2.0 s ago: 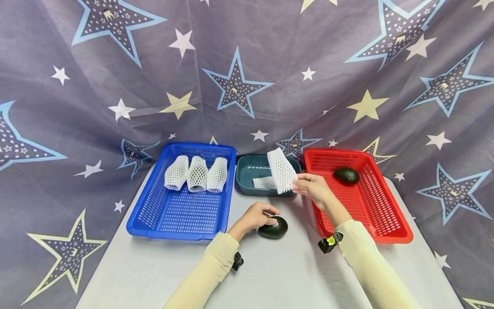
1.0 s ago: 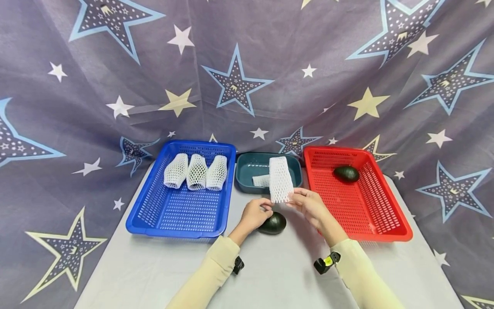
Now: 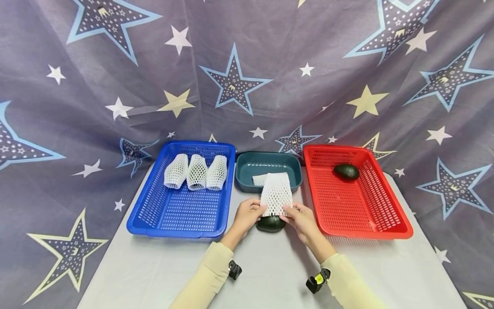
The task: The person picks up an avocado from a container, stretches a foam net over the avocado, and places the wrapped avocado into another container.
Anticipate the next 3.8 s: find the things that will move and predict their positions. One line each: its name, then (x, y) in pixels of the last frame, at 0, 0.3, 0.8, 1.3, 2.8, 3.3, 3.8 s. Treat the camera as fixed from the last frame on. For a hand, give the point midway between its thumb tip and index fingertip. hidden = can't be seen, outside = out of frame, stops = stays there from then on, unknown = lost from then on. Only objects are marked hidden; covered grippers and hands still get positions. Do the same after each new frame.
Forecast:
white foam net sleeve: (276, 194) (277, 194) (278, 191) (268, 196) (281, 206) (278, 200) (269, 202)
left hand: (259, 206) (260, 205) (260, 203) (264, 203) (266, 198) (257, 193) (260, 196)
right hand: (276, 205) (277, 205) (277, 201) (270, 198) (268, 197) (273, 199) (269, 197)

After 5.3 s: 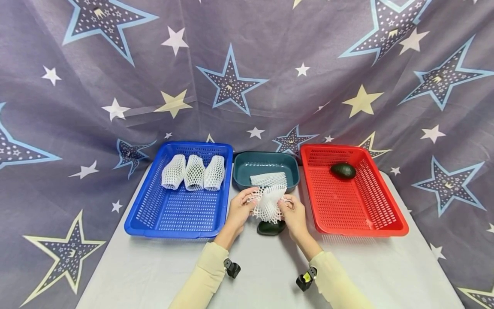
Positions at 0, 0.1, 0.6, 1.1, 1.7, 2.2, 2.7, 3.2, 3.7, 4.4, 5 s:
dark green avocado: (271, 227) (271, 227) (271, 227) (271, 227) (273, 224) (268, 218) (267, 217) (266, 216) (267, 212) (268, 211) (262, 207)
white foam net sleeve: (269, 203) (269, 204) (271, 212) (274, 217) (274, 216) (272, 213) (272, 213) (268, 213) (270, 205) (269, 208) (262, 204)
left hand: (251, 194) (252, 195) (255, 211) (258, 220) (254, 221) (252, 212) (250, 209) (245, 208) (253, 207) (250, 210) (244, 210)
right hand: (273, 200) (273, 200) (276, 206) (283, 211) (284, 215) (281, 214) (278, 214) (269, 215) (270, 206) (272, 208) (266, 208)

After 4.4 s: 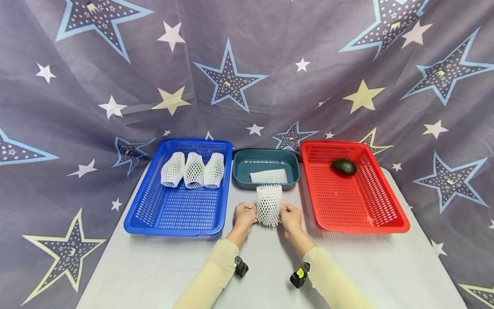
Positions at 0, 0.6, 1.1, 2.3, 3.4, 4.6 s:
dark green avocado: (268, 211) (262, 206) (262, 205) (265, 200) (270, 182) (267, 175)
white foam net sleeve: (269, 205) (262, 202) (262, 203) (265, 200) (270, 182) (267, 176)
left hand: (250, 207) (244, 208) (243, 207) (252, 198) (257, 187) (251, 175)
right hand: (272, 206) (266, 205) (267, 207) (267, 203) (268, 189) (268, 178)

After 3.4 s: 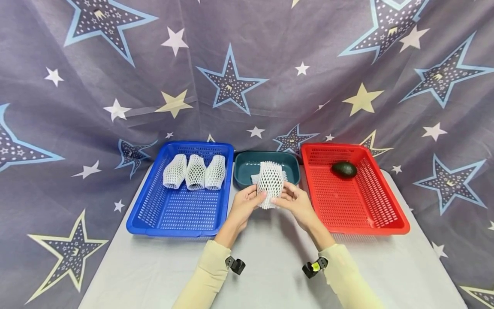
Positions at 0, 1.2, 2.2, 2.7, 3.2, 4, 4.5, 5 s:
dark green avocado: (270, 183) (268, 176) (263, 180) (234, 173) (197, 172) (173, 194) (171, 198) (171, 206)
white foam net sleeve: (270, 184) (268, 177) (263, 181) (234, 173) (197, 172) (173, 195) (171, 198) (171, 207)
left hand: (258, 188) (252, 176) (252, 178) (229, 169) (192, 168) (168, 189) (166, 193) (166, 197)
right hand: (269, 190) (268, 179) (269, 180) (242, 175) (221, 196) (219, 202) stops

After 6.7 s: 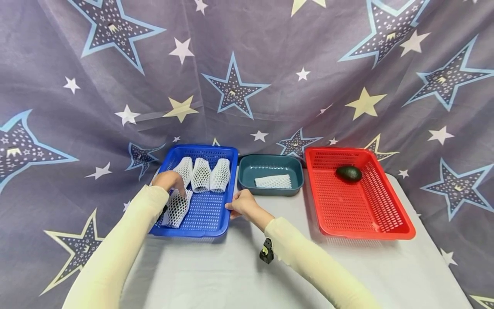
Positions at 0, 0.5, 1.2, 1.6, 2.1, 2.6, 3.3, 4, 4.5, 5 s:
dark green avocado: (349, 174) (349, 174) (349, 174) (347, 173) (344, 173) (344, 175) (334, 150) (292, 162) (281, 164) (281, 164)
left hand: (173, 188) (225, 163) (305, 191) (310, 200) (309, 202) (309, 202) (309, 200) (280, 155) (272, 158) (270, 157)
right hand: (224, 205) (251, 171) (324, 151) (336, 162) (338, 172) (339, 177) (325, 153) (291, 162) (285, 162) (283, 164)

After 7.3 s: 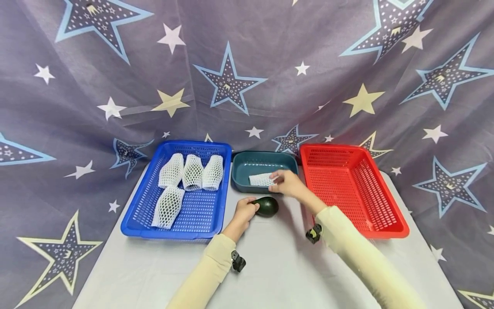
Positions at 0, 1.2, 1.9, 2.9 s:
white foam net sleeve: (265, 179) (264, 181) (267, 168) (270, 169)
left hand: (252, 201) (251, 200) (250, 198) (258, 176)
right hand: (263, 184) (268, 180) (269, 167) (268, 176)

